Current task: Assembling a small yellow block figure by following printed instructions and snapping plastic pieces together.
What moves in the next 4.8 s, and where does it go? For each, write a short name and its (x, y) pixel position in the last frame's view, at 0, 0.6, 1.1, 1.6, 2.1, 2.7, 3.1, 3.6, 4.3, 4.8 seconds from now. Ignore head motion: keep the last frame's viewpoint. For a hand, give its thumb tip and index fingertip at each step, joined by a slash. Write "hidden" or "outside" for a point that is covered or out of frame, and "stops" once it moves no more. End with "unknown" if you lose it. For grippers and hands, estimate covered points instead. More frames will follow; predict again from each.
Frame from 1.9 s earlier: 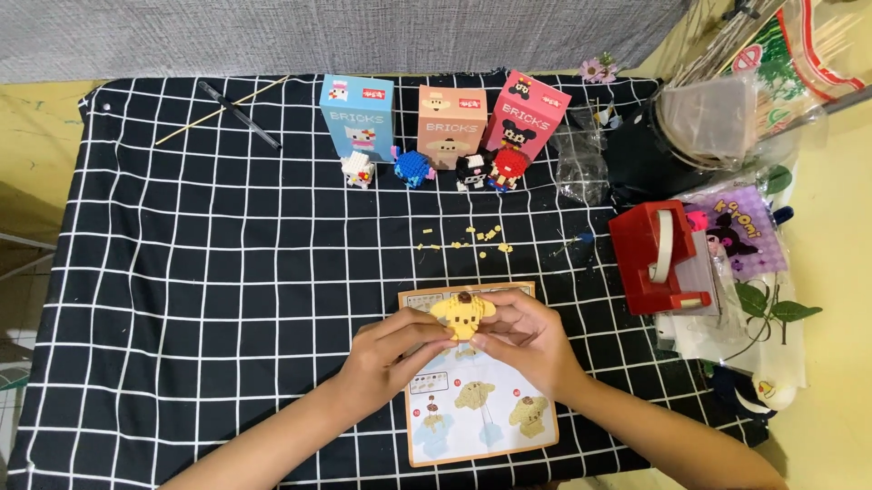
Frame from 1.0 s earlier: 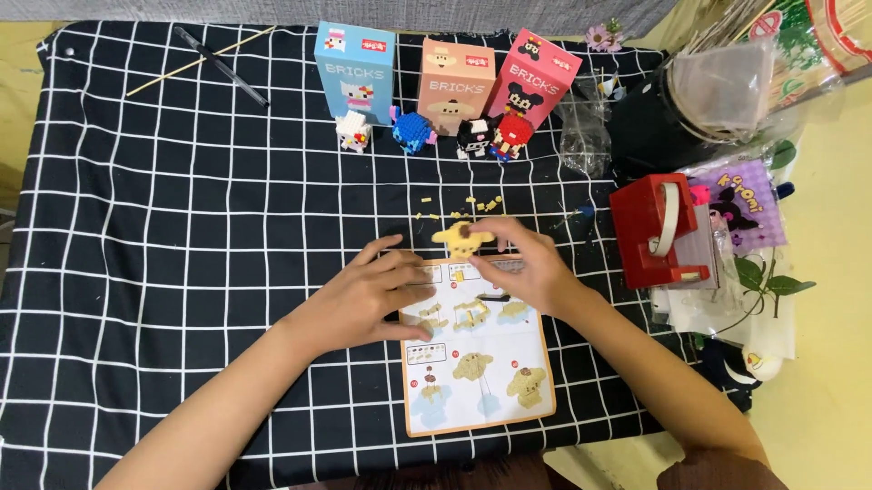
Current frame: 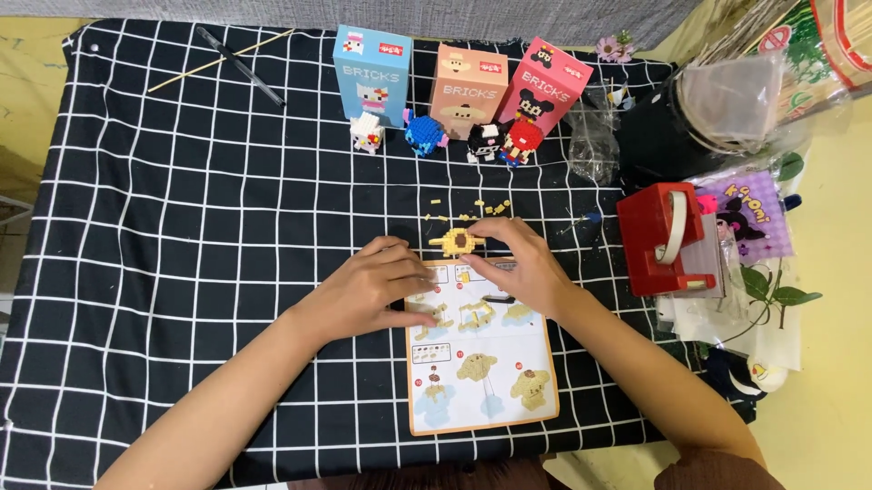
yellow block dog figure: (458, 242) (458, 242) (458, 242) (458, 242) (425, 211) (415, 205) (426, 225) (428, 226) (409, 193) (416, 211)
left hand: (437, 325)/(432, 290) (425, 277)/(419, 264) (423, 273)/(423, 263) (445, 273)/(449, 227) (427, 225)/(427, 186) (416, 216)/(416, 177) (425, 241)/(424, 197) (426, 242)/(425, 199) (409, 206)/(410, 174) (414, 223)/(426, 194)
right hand: (468, 256)/(468, 230) (533, 211)/(525, 207) (521, 229)/(510, 216) (513, 228)/(503, 221) (509, 224)/(501, 217) (510, 224)/(502, 220) (510, 225)/(503, 222) (510, 225)/(502, 222) (508, 226)/(501, 223) (504, 303)/(507, 299)

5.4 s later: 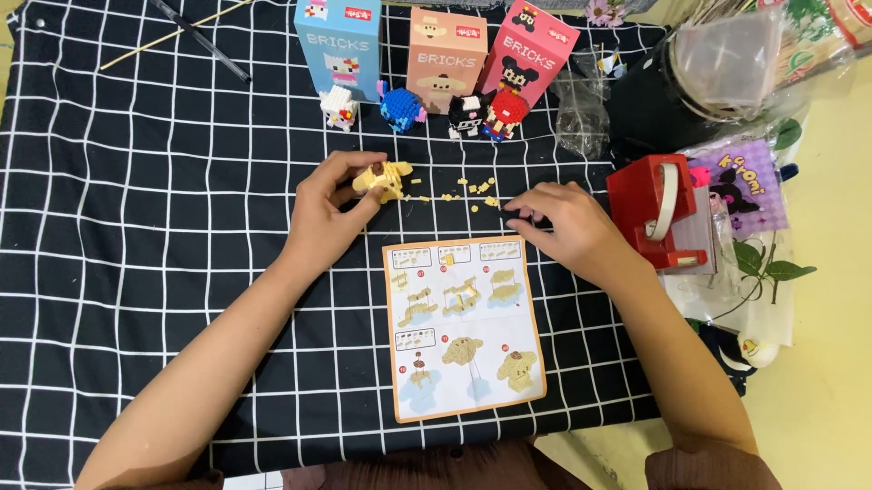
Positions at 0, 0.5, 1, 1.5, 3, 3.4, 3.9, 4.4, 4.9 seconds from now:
dark gray brick separator tool: hidden hidden hidden (500, 263) (415, 293) (419, 278) hidden hidden hidden
small yellow brick piece: (447, 260) (447, 260) (461, 260) (476, 260) (467, 223) (467, 223) (468, 221) (462, 223) (456, 226)
left hand: (380, 190)/(385, 156) (371, 178)/(369, 142) (372, 187)/(372, 146) (378, 200)/(388, 164) (440, 298)/(440, 277) (440, 285)/(438, 268) (411, 238)/(410, 232) (334, 185)/(348, 155) (336, 181)/(350, 162)
right hand: (514, 226)/(509, 212) (491, 249)/(480, 247) (473, 271)/(468, 268) (477, 266)/(478, 264) (500, 189)/(487, 185) (502, 191)/(496, 189) (476, 229)/(465, 221) (464, 232)/(452, 229) (468, 226)/(459, 227)

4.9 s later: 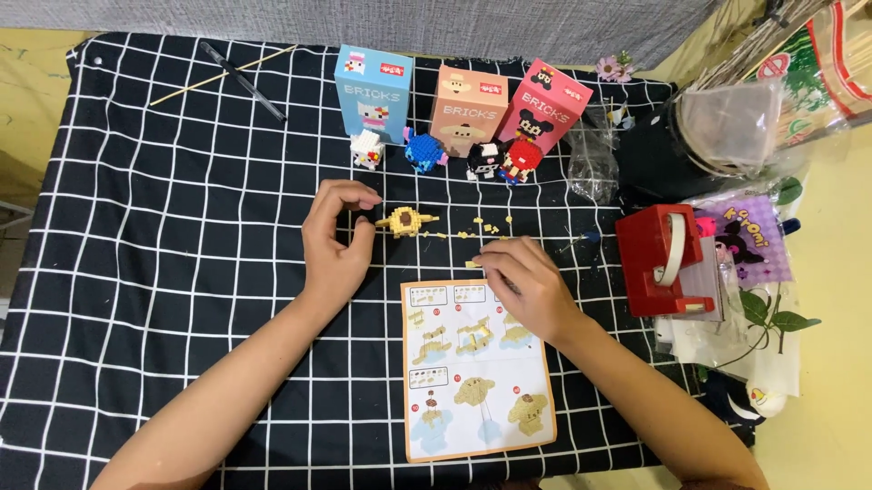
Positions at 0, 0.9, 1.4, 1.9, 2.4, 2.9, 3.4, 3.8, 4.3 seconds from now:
yellow block dog figure: (405, 222) (404, 222) (409, 219) (443, 262) (437, 253) (418, 218) (416, 219) stops
dark gray brick separator tool: hidden hidden hidden (512, 297) (523, 288) (512, 296) (501, 304) (492, 310) (485, 321)
left hand: (362, 219)/(378, 203) (400, 241)/(409, 211) (405, 229)/(404, 196) (434, 281)/(443, 229) (430, 276)/(438, 234) (409, 229)/(418, 194) (405, 223)/(419, 192) (401, 223)/(418, 192) (409, 231)/(418, 196)
right hand: (484, 265)/(476, 265) (519, 258)/(515, 251) (520, 253)/(515, 246) (481, 294)/(480, 267) (496, 272)/(487, 266) (472, 271)/(469, 270) (472, 268)/(468, 268) (463, 304)/(457, 307) (456, 322)/(454, 322)

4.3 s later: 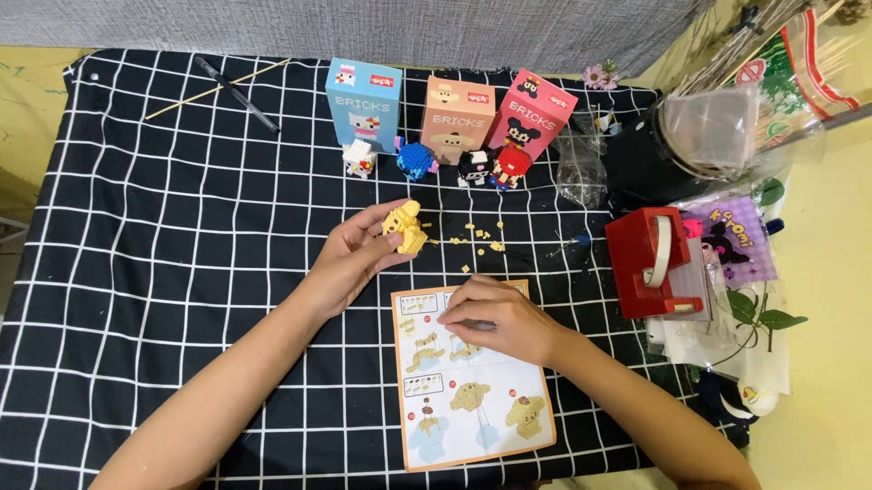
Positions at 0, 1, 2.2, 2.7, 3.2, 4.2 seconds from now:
yellow block dog figure: (403, 229) (408, 242) (402, 261) (405, 271) stops
left hand: (400, 237)/(409, 203) (410, 249)/(416, 216) (409, 276)/(423, 245) (419, 294)/(424, 255) (438, 385)/(436, 372) (453, 326)/(450, 320)
right hand: (448, 326)/(446, 327) (472, 299)/(466, 296) (459, 333)/(443, 327) (458, 326)/(444, 323) (470, 353)/(462, 344) (468, 324)/(469, 328)

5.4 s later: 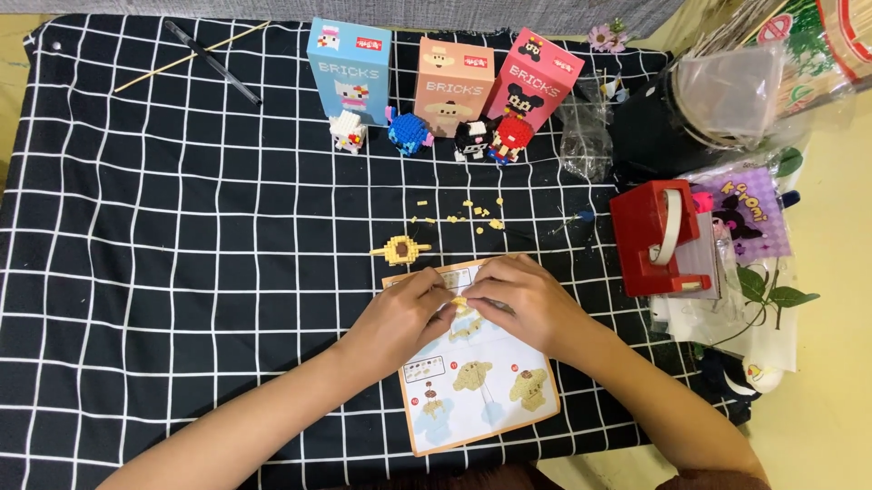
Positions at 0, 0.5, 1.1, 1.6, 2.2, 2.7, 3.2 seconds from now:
right hand: (472, 301)/(469, 300) (472, 311)/(469, 298) (469, 302)/(467, 300) (471, 302)/(467, 302) (470, 302)/(468, 300) (474, 301)/(469, 298) (451, 241)/(435, 240)

